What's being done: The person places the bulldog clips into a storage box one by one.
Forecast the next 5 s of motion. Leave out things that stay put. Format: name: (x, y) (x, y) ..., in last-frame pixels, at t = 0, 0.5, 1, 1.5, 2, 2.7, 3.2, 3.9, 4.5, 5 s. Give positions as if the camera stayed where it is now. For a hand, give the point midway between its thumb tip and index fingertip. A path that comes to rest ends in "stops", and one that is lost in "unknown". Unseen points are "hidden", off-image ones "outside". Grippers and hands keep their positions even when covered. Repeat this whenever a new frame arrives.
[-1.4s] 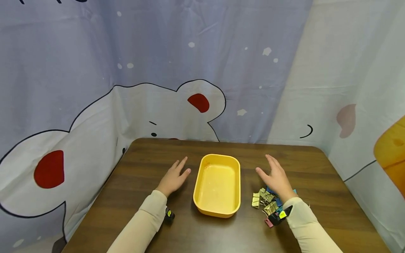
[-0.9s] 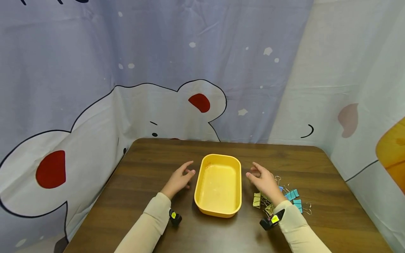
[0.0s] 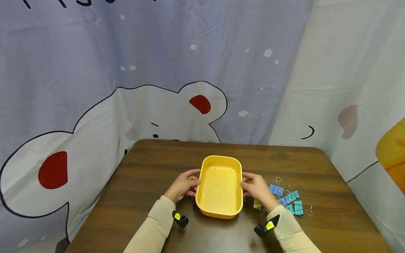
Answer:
yellow storage box: (220, 187) (224, 189) (228, 191) stops
blue bulldog clip: (276, 190) (276, 190) (276, 190) (276, 190) (276, 190) (276, 190) (276, 190) (278, 188) (267, 175) (244, 179)
left hand: (201, 175) (204, 177) (207, 179) stops
right hand: (239, 177) (243, 178) (246, 179) (250, 175) (264, 177) (272, 179) (277, 173) (276, 175) (265, 163) (242, 166)

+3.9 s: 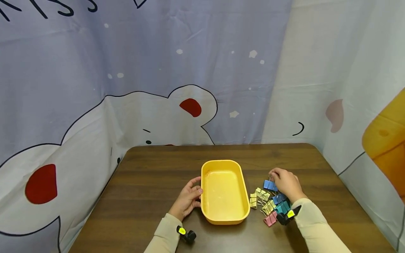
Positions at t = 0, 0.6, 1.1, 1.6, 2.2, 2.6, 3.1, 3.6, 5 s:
blue bulldog clip: (270, 186) (258, 174) (236, 179) (222, 194) (218, 208) (217, 211) stops
right hand: (270, 173) (258, 162) (235, 166) (219, 181) (216, 194) (213, 197) (213, 197) (230, 176) (271, 186)

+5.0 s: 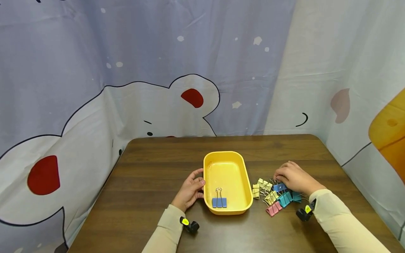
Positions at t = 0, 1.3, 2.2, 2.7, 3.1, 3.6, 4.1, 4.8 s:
blue bulldog clip: (279, 188) (258, 165) (230, 176) (222, 186) (220, 191) (219, 194) stops
right hand: (274, 178) (256, 155) (228, 166) (221, 175) (218, 179) (217, 182) (216, 183) (225, 173)

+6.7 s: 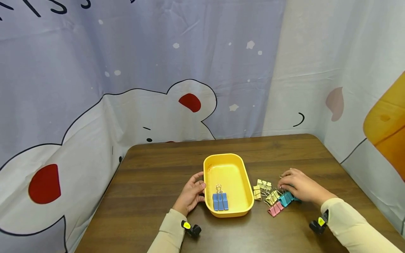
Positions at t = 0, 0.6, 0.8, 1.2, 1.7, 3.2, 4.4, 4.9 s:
teal bulldog clip: (286, 199) (287, 192) (286, 188) (280, 182) (264, 172) (224, 178) (219, 188) (219, 189)
right hand: (277, 186) (279, 179) (280, 176) (274, 168) (260, 158) (221, 165) (216, 176) (216, 176)

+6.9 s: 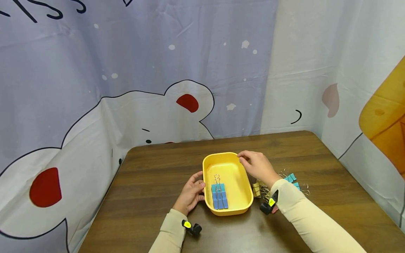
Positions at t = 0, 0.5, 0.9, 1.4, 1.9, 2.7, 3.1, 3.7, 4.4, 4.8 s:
teal bulldog clip: (290, 179) (290, 179) (290, 179) (289, 181) (287, 175) (251, 160) (232, 164) (221, 173) (217, 176) (217, 181)
right hand: (237, 157) (270, 154) (281, 160) (281, 169) (281, 164) (247, 150) (229, 154) (219, 162) (214, 166) (213, 171)

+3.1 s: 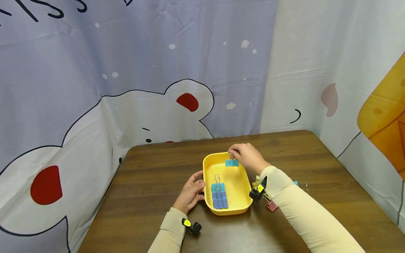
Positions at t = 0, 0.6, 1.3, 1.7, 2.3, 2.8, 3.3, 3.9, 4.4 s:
teal bulldog clip: (232, 163) (221, 172) (217, 175) (217, 180) stops
right hand: (228, 153) (218, 161) (214, 164) (213, 170) (214, 171) (216, 173) (215, 172) (218, 167) (254, 153)

